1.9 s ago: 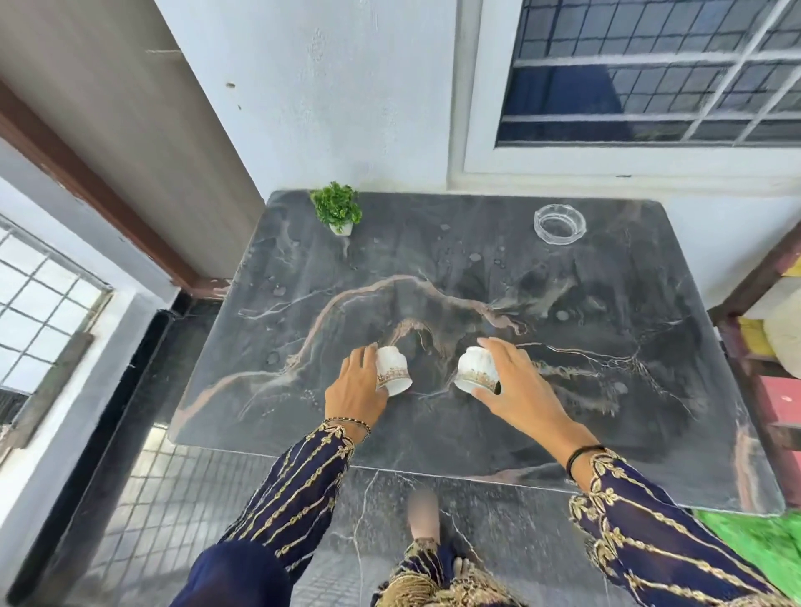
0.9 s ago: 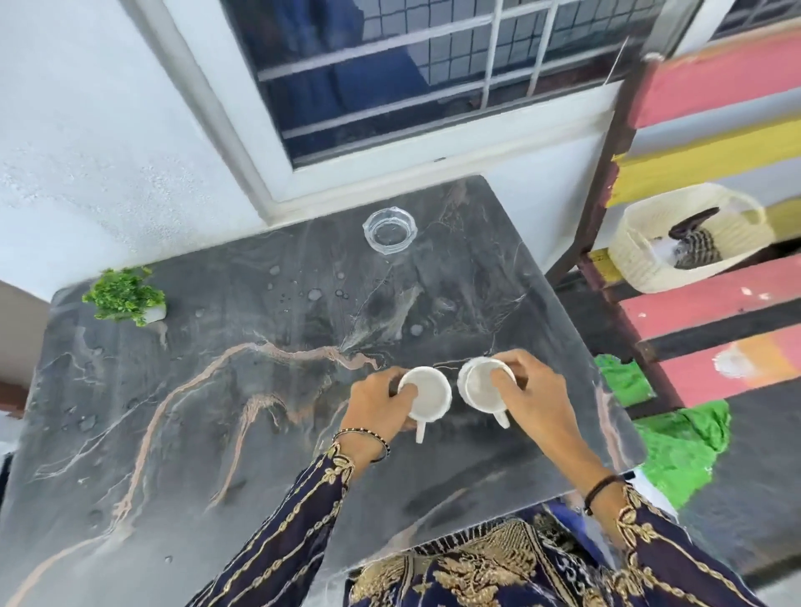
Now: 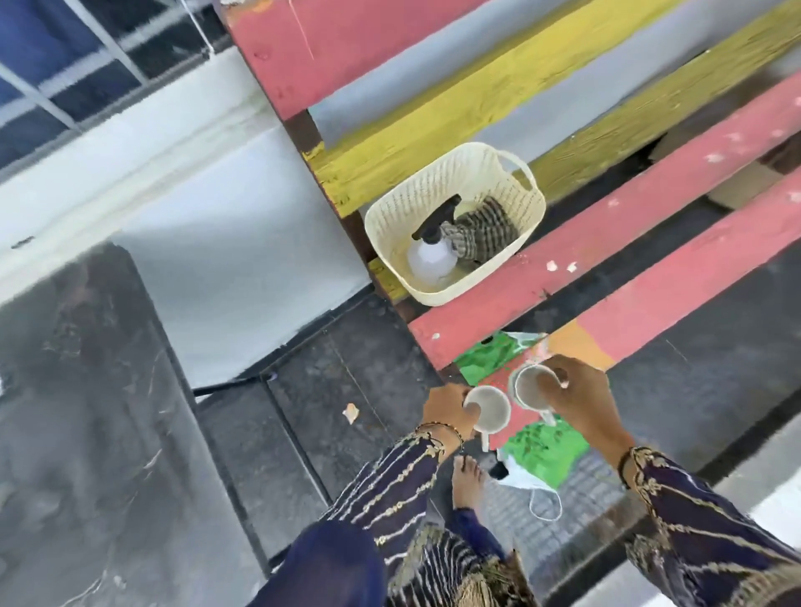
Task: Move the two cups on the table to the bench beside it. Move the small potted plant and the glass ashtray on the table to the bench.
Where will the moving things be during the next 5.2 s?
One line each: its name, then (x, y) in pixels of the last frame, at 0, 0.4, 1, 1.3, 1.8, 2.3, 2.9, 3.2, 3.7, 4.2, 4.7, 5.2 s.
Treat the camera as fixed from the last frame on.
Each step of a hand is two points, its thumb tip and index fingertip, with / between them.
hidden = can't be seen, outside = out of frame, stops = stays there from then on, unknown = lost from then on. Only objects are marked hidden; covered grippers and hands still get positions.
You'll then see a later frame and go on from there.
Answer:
white cup with gold trim: (487, 409) (500, 409) (503, 406) hidden hidden hidden hidden hidden hidden hidden (502, 406) (502, 406)
small green potted plant: outside outside outside outside outside outside outside outside outside outside (97, 489) (514, 344)
clear glass ashtray: outside outside outside outside outside outside outside outside outside (14, 440) (272, 400) (565, 335)
left hand: (474, 406)/(472, 399) (489, 402)/(484, 396) (492, 397)/(470, 387) (425, 389)/(417, 380) outside outside outside outside outside outside (75, 506)/(60, 493) (518, 349)/(511, 336)
right hand: (540, 379)/(540, 378) (548, 379)/(546, 370) (545, 371)/(555, 352) (461, 363)/(464, 351) outside outside outside outside outside (8, 456)/(30, 456) (285, 423)/(298, 426) (588, 361)/(599, 359)

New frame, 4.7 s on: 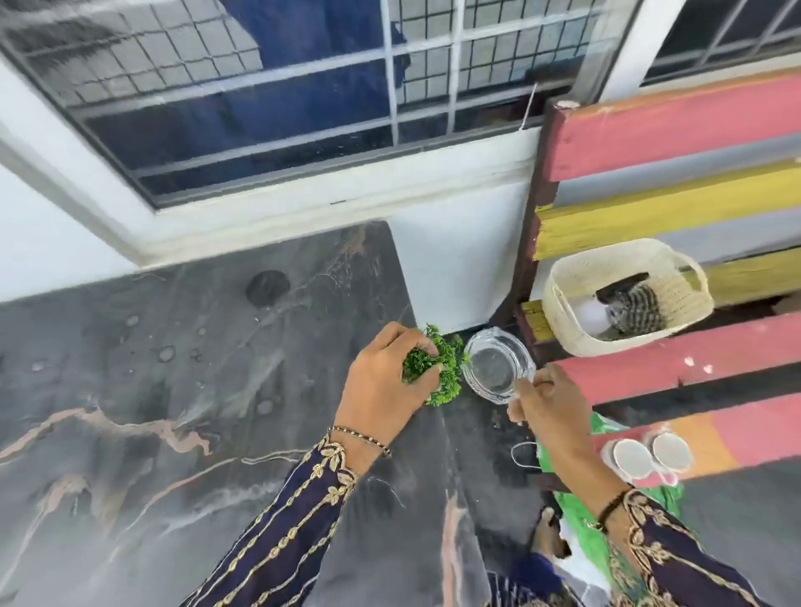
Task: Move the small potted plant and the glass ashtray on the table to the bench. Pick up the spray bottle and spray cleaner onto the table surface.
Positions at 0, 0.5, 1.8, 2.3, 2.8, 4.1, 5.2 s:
small green potted plant: (433, 365) (701, 394) (742, 357) (736, 349) (734, 343) stops
clear glass ashtray: (498, 365) (734, 410) (739, 436) (732, 437) stops
white spray bottle with black trigger: (599, 309) (599, 309) (599, 309) (599, 309) (599, 309) (657, 283) (741, 323)
left hand: (439, 367)/(435, 355) (714, 396)/(710, 385) (753, 357)/(747, 352) (750, 353)/(749, 344) (733, 324)/(737, 321) (672, 316)/(642, 271) (623, 272)/(626, 283)
right hand: (519, 382)/(526, 388) (748, 439)/(759, 440) (770, 436)/(780, 436) (767, 409)/(769, 404) (718, 351)/(718, 343) (686, 220)/(667, 224) (755, 241)/(738, 268)

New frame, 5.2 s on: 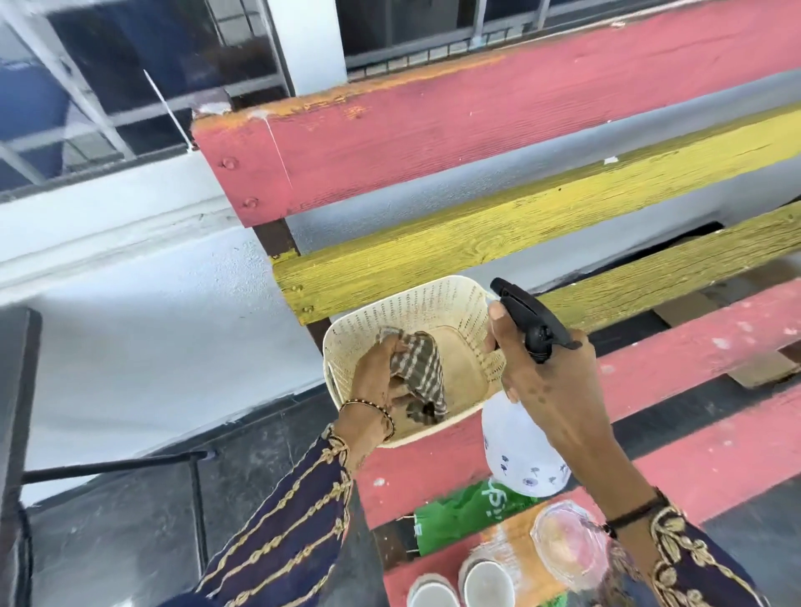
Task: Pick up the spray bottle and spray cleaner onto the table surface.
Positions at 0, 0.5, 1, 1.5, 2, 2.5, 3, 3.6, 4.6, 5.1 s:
white spray bottle with black trigger: (527, 413) (178, 544) outside outside outside outside outside outside outside outside
checkered rag: (418, 373) outside hidden hidden hidden hidden hidden hidden hidden hidden
left hand: (399, 335)/(409, 348) outside unknown
right hand: (499, 304)/(491, 344) outside unknown

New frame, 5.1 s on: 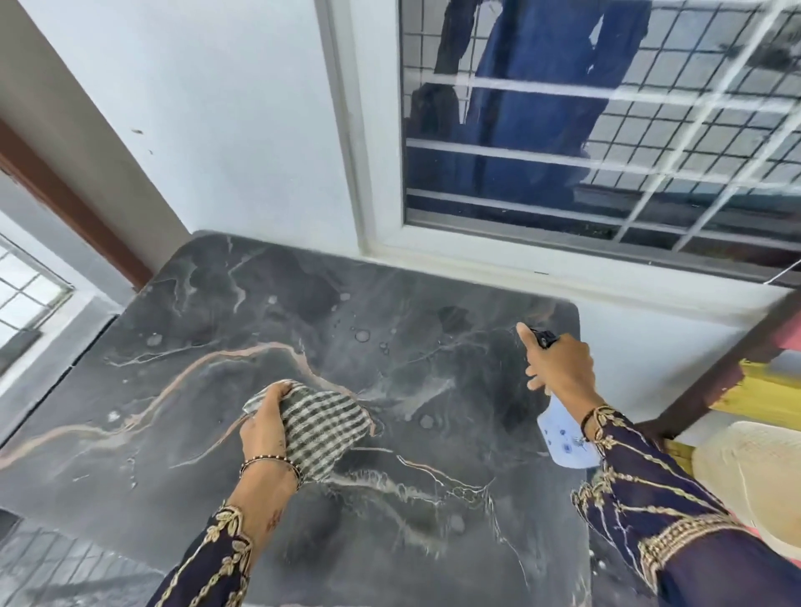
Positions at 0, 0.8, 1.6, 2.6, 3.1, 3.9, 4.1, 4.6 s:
white spray bottle with black trigger: (566, 418) (492, 458) outside outside outside (773, 494) (785, 501) (785, 501)
checkered rag: (318, 428) (269, 470) (327, 551) (718, 559) (795, 545) (756, 528) (767, 532) (686, 551)
left hand: (294, 379)/(295, 393) (240, 424)/(246, 437) (317, 489)/(297, 505) (717, 495)/(688, 502) (793, 494)/(771, 501) (742, 478)/(727, 488) (751, 480)/(731, 491) (653, 485)/(657, 497)
right hand: (518, 323)/(533, 361) (418, 371)/(446, 406) outside outside outside (771, 509)/(798, 477) outside (666, 572)/(662, 494)

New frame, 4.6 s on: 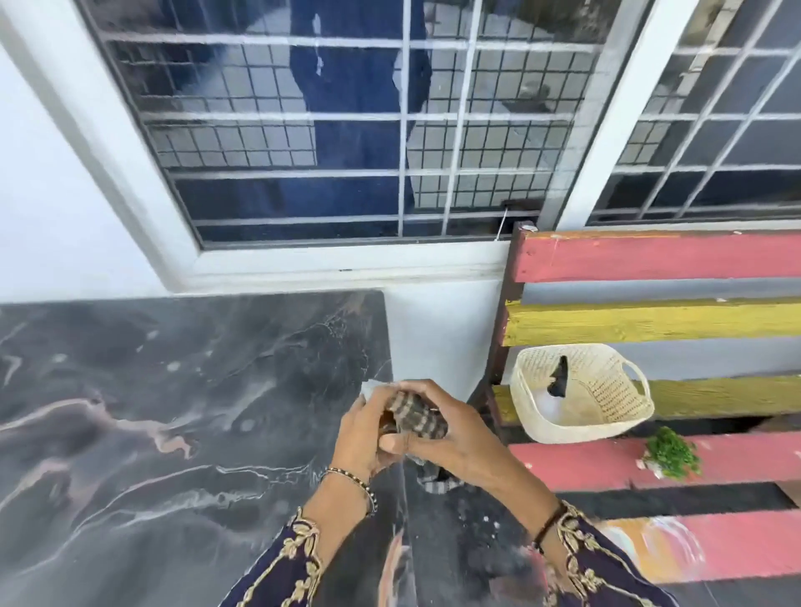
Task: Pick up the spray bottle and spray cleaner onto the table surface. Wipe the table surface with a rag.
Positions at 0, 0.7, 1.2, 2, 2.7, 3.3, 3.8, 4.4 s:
checkered rag: (417, 428) (98, 499) outside outside outside outside outside outside
left hand: (393, 389)/(403, 400) outside outside outside outside outside outside outside
right hand: (382, 441)/(394, 391) (70, 470)/(114, 425) outside outside outside outside outside outside

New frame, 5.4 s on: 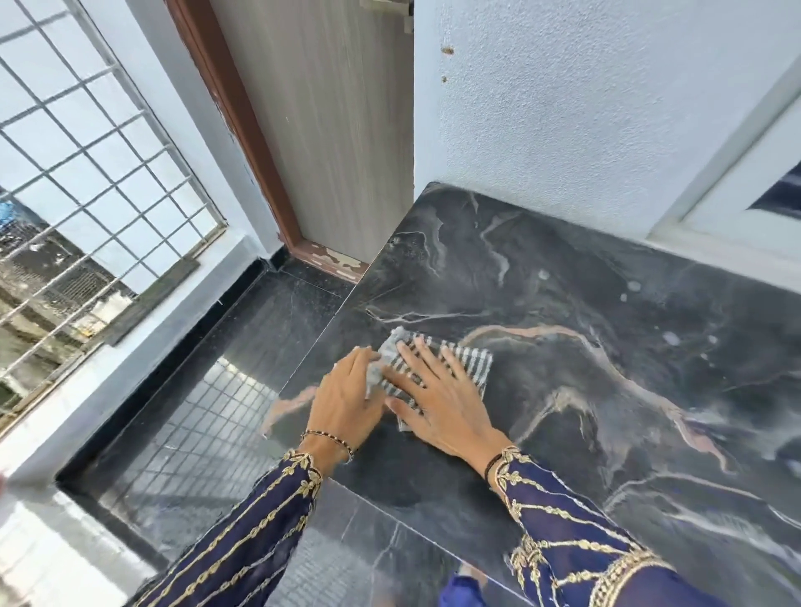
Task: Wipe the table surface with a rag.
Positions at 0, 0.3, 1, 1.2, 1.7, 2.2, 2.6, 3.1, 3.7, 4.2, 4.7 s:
checkered rag: (429, 375) (418, 478) (520, 338) (532, 294) (535, 240) (607, 257) (603, 285) (555, 430) (580, 557) (655, 378) (667, 281)
left hand: (376, 387)/(379, 360) (360, 445)/(372, 420) (479, 360)/(470, 336) (513, 343)/(476, 282) (509, 345)/(467, 275) (509, 345)/(467, 276) (512, 349)/(470, 287) (500, 415)/(509, 388) (551, 480)/(558, 465) (645, 410)/(622, 348) (618, 406)/(589, 316)
right hand: (391, 397)/(388, 367) (375, 520)/(366, 479) (488, 345)/(481, 316) (501, 297)/(496, 272) (508, 237)/(504, 218) (580, 252)/(577, 231) (570, 286)/(570, 261) (512, 438)/(508, 401) (542, 574)/(523, 521) (622, 375)/(606, 344) (638, 272)/(632, 247)

